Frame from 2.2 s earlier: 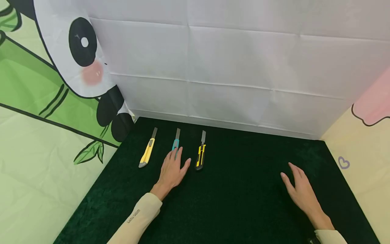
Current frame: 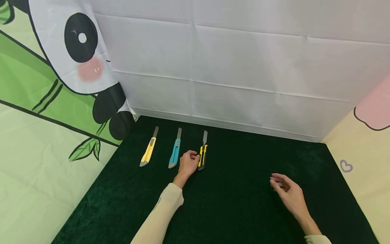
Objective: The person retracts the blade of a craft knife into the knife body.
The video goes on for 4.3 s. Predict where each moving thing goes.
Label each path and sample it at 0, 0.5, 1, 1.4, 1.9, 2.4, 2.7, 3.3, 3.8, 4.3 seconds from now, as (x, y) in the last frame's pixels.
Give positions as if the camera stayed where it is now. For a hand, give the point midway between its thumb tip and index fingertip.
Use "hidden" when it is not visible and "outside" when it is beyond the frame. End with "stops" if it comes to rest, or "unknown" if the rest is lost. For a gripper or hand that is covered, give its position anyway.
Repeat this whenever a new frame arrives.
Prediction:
left hand: (193, 153) (193, 156) (192, 157) (193, 158) (196, 158) (198, 157) (198, 158) (198, 159) (198, 161) (199, 163)
right hand: (266, 176) (260, 183) (256, 184) (255, 184) (257, 184) (259, 184) (259, 183) (255, 182) (253, 182) (250, 181)

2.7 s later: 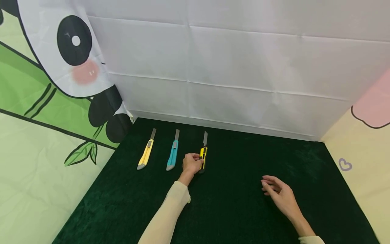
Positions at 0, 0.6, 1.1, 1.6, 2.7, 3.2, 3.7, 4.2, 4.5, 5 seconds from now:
yellow and black craft knife: (204, 154) (204, 154) (205, 156) (206, 157) (213, 165) (218, 169) (223, 172) (228, 174) (229, 176) (232, 177)
left hand: (196, 157) (196, 158) (197, 160) (198, 161) (204, 171) (209, 176) (213, 178) (218, 180) (220, 181) (222, 183)
right hand: (257, 179) (254, 177) (251, 178) (248, 177) (241, 177) (237, 176) (234, 176) (233, 174) stops

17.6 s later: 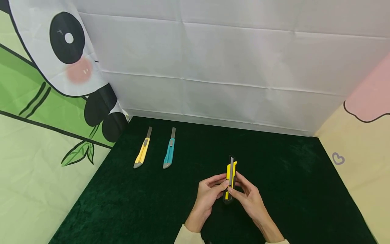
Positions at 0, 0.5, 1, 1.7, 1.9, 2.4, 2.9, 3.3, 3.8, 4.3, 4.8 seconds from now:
yellow and black craft knife: (230, 179) (231, 181) (232, 184) (231, 192) (231, 193) (238, 195) (242, 187) stops
left hand: (221, 177) (222, 178) (223, 181) (223, 190) (223, 192) (230, 194) (235, 186) (232, 189) (228, 185) (220, 178) (211, 169)
right hand: (225, 177) (227, 178) (228, 181) (227, 187) (227, 188) (234, 191) (239, 184) (237, 188) (237, 188) (237, 188) (234, 184)

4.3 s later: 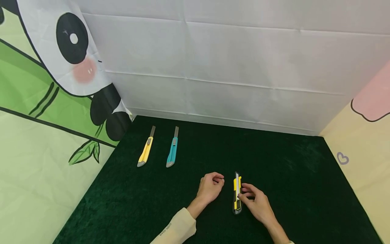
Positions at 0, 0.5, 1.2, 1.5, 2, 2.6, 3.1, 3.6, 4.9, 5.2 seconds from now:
left hand: (218, 178) (209, 169) (199, 158) (196, 153) (192, 152) (184, 146) (176, 144) (170, 145) (168, 148) (167, 148)
right hand: (234, 189) (232, 185) (233, 179) (235, 179) (238, 181) (239, 179) (239, 181) (237, 185) (234, 182) (233, 183)

